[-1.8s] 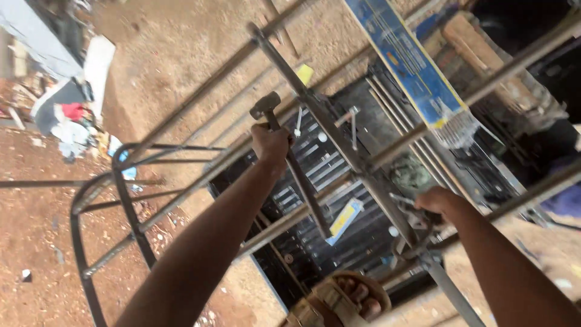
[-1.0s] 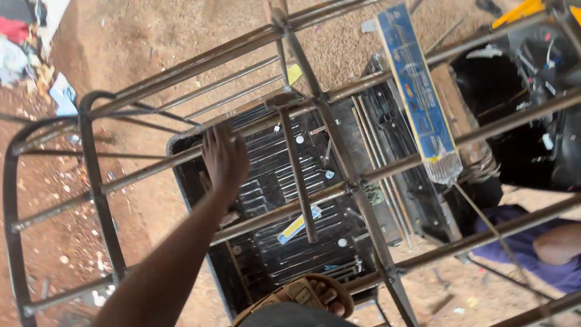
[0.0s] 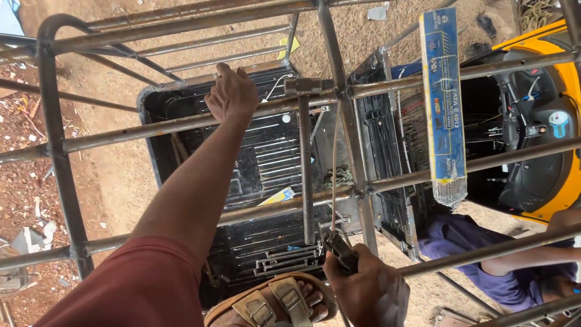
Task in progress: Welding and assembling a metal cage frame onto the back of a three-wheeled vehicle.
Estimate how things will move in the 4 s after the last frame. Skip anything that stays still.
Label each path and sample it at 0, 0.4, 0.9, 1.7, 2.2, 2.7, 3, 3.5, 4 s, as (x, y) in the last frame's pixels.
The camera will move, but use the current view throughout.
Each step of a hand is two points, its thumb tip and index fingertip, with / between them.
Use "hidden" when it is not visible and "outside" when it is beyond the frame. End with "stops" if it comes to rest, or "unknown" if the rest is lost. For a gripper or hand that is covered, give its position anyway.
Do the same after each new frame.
welding electrode holder with rod and cable: (342, 253) (353, 256) (344, 263) (346, 260) (369, 260) (341, 261) (339, 260) (336, 256) (335, 256)
left hand: (239, 70)/(228, 75) (242, 72)/(228, 71) (243, 75)/(234, 79) (251, 75)/(241, 78) (244, 79)/(238, 79) (243, 79)/(237, 83) (246, 80)/(238, 83) (244, 77)/(234, 81) (236, 82)/(231, 84)
right hand: (330, 253)/(347, 264) (336, 253)/(351, 269) (332, 262)/(350, 271) (333, 264)/(349, 280) (342, 261)/(350, 277) (330, 262)/(346, 276) (327, 264)/(344, 267) stops

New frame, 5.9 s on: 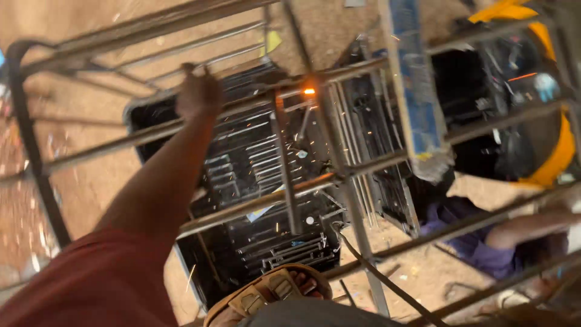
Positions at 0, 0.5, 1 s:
left hand: (210, 70)/(195, 67) outside/(527, 326) outside

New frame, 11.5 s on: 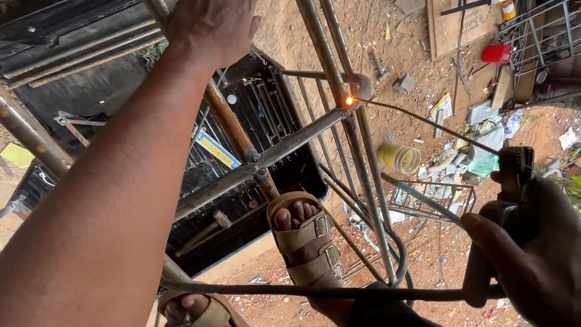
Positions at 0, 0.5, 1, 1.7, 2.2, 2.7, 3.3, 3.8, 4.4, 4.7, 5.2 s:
welding electrode holder with rod and cable: (507, 209) (500, 208) (505, 208) (512, 207) (389, 162) (237, 105) (140, 212) (95, 170) (134, 155) (37, 69) outside
left hand: (258, 19)/outside (258, 28)/(245, 7) (256, 20)/(242, 3) (253, 9)/(240, 5) (149, 129)/(130, 139) (161, 325)/(179, 284) (150, 237)/(155, 218) (211, 195)/(208, 189) (170, 194)/(153, 177) (168, 198)/(170, 189) (145, 230)/(147, 227)
right hand: (471, 222)/(507, 194) (469, 221)/(495, 200) (470, 218)/(504, 189) (480, 219)/(507, 195) unknown

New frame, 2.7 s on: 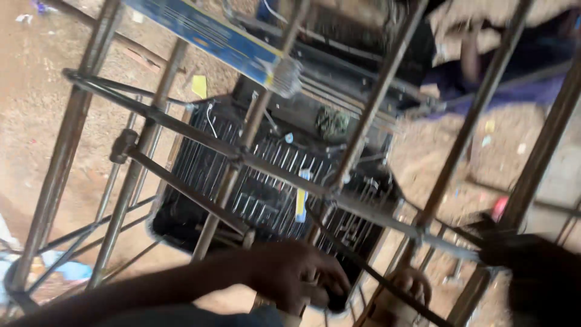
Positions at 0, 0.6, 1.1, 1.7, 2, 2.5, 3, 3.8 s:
welding electrode holder with rod and cable: (495, 241) (282, 200) (310, 163) (313, 168) (354, 103) (457, 75) (428, 92) (293, 139)
blue box of welding electrodes: (213, 41) (213, 41) (213, 41) (213, 41) (213, 41) (213, 41) (213, 41) (116, 215)
left hand: (322, 302)/(343, 288) (306, 229)/(309, 219) (306, 230)/(306, 223) (319, 212)/(318, 192) (319, 214)/(320, 209) (323, 227)/(329, 228) (241, 76)/(235, 91) (111, 202)/(137, 194)
right hand: (525, 300)/(517, 281) (285, 201)/(281, 194) (305, 160)/(310, 169) (306, 153)/(307, 164) (344, 103)/(346, 116) (457, 41)/(447, 60) (437, 78)/(439, 79) (280, 137)/(287, 140)

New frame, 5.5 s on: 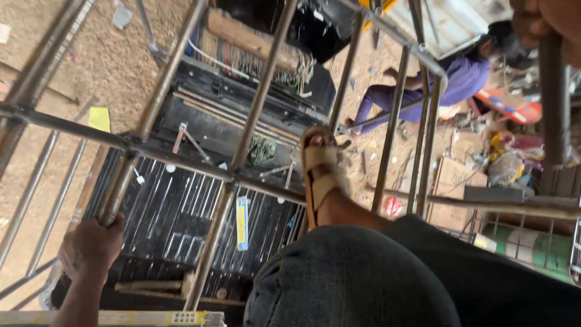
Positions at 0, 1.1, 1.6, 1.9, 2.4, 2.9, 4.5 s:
steel-handled hammer: hidden outside (460, 101) (451, 193) (398, 232) (395, 235) (388, 208)
left hand: (122, 214)/(105, 231) (162, 107)/(116, 78) (168, 185)/(157, 199) (166, 217)/(156, 230) unknown

